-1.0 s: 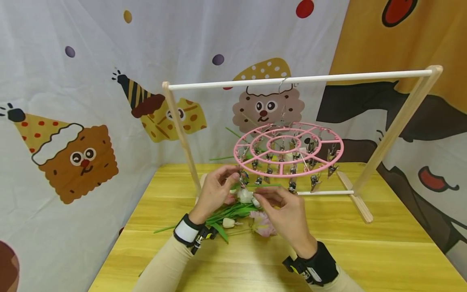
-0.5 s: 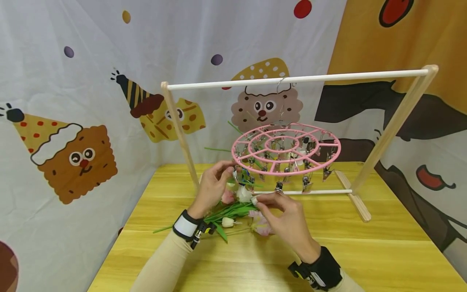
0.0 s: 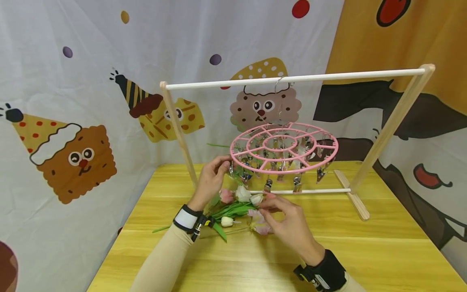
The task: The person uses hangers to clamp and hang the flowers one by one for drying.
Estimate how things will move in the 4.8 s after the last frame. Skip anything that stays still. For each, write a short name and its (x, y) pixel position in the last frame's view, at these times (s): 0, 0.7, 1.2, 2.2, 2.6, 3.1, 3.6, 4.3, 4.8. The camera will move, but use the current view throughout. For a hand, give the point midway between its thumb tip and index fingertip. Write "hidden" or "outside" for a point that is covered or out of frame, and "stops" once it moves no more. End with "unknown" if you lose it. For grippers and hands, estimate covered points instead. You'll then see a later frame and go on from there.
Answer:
lilac-pink ruffled flower: (260, 223) (255, 224) hidden hidden (267, 228) (260, 227) (255, 221) (256, 219) (248, 213)
left hand: (234, 161) (231, 160) (229, 185) (224, 204) (235, 200) (234, 198) (243, 200) (235, 181) (243, 172)
right hand: (264, 211) (253, 220) (244, 232) (269, 220) (262, 215) (257, 214) (253, 208) (256, 202) (261, 197)

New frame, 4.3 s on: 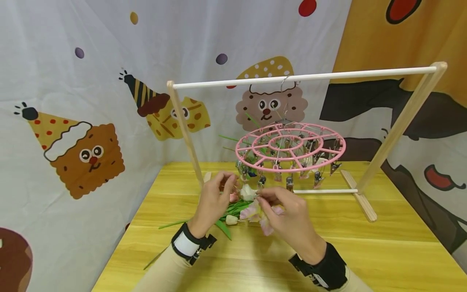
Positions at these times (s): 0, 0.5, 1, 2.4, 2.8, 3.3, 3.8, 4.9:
lilac-pink ruffled flower: (260, 217) (252, 211) (246, 205) (244, 195) (247, 195) (247, 194) (245, 192) (235, 172)
left hand: (240, 179) (248, 170) (252, 173) (249, 176) (251, 175) (254, 173) (255, 176) (244, 165)
right hand: (261, 201) (265, 196) (265, 195) (265, 192) (266, 191) (266, 191) (263, 192) (270, 214)

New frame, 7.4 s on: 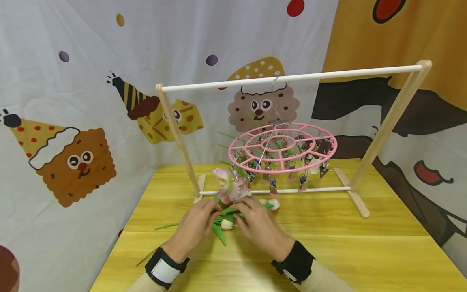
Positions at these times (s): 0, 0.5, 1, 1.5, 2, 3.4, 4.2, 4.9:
white and blue tulip: (273, 205) (295, 204) (313, 224) (292, 219) (297, 222) (266, 202) stops
left hand: (221, 214) (236, 211) (244, 206) (248, 194) (257, 184) (253, 178) stops
right hand: (234, 214) (242, 212) (258, 211) (275, 206) (285, 199) (269, 207) (266, 199) (264, 198)

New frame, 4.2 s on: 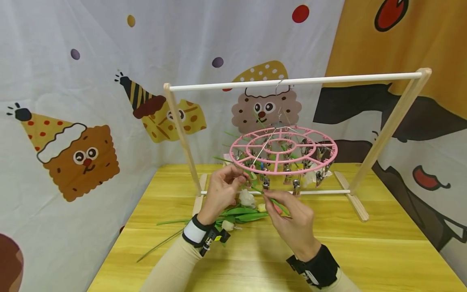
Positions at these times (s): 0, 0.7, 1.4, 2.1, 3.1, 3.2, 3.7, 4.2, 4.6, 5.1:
white and blue tulip: (272, 200) (269, 199) (263, 195) (276, 165) stops
left hand: (250, 178) (253, 179) (253, 174) (245, 170) (234, 162) (232, 163) (223, 197) (207, 217) (208, 218) (211, 210)
right hand: (268, 197) (266, 197) (263, 196) (264, 209) (255, 214) (252, 215) (240, 222) (231, 225) (229, 225) (228, 214)

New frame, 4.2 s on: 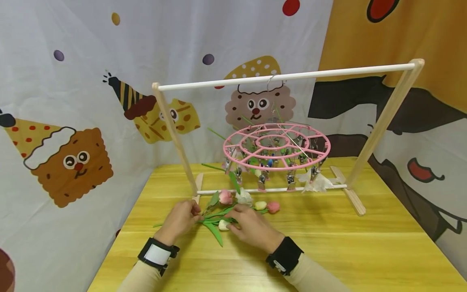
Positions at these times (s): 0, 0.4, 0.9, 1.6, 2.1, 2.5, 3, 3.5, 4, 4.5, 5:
yellow tulip: (260, 205) (260, 202) (263, 204) (286, 202) (303, 209) (320, 219) (332, 223) (298, 218) (286, 225) (273, 232) (253, 210)
left hand: (203, 217) (204, 218) (206, 211) (221, 210) (233, 209) (240, 198) (249, 180) stops
right hand: (227, 224) (225, 224) (224, 214) (227, 208) (241, 210) (262, 207) (283, 200) (280, 202) (276, 207) (277, 193) (272, 194)

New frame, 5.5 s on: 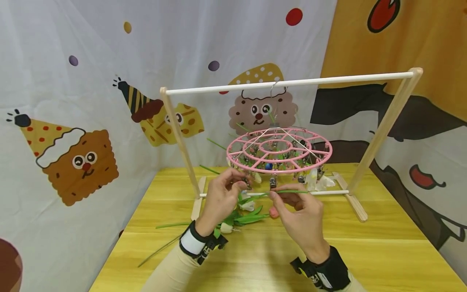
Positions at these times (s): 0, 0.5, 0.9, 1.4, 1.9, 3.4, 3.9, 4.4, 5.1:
yellow tulip: (244, 200) (243, 196) (242, 196) (243, 195) (250, 191) hidden (230, 177) stops
pink rose with long stem: (229, 200) (229, 200) (229, 200) (229, 200) (229, 200) (229, 200) (229, 200) (229, 199) (242, 197)
left hand: (248, 180) (250, 182) (250, 182) (253, 182) (247, 178) (222, 178) (208, 222) (201, 224) (209, 212)
right hand: (276, 196) (271, 197) (270, 197) (267, 196) (264, 201) (246, 220) (233, 225) (227, 230) (226, 223)

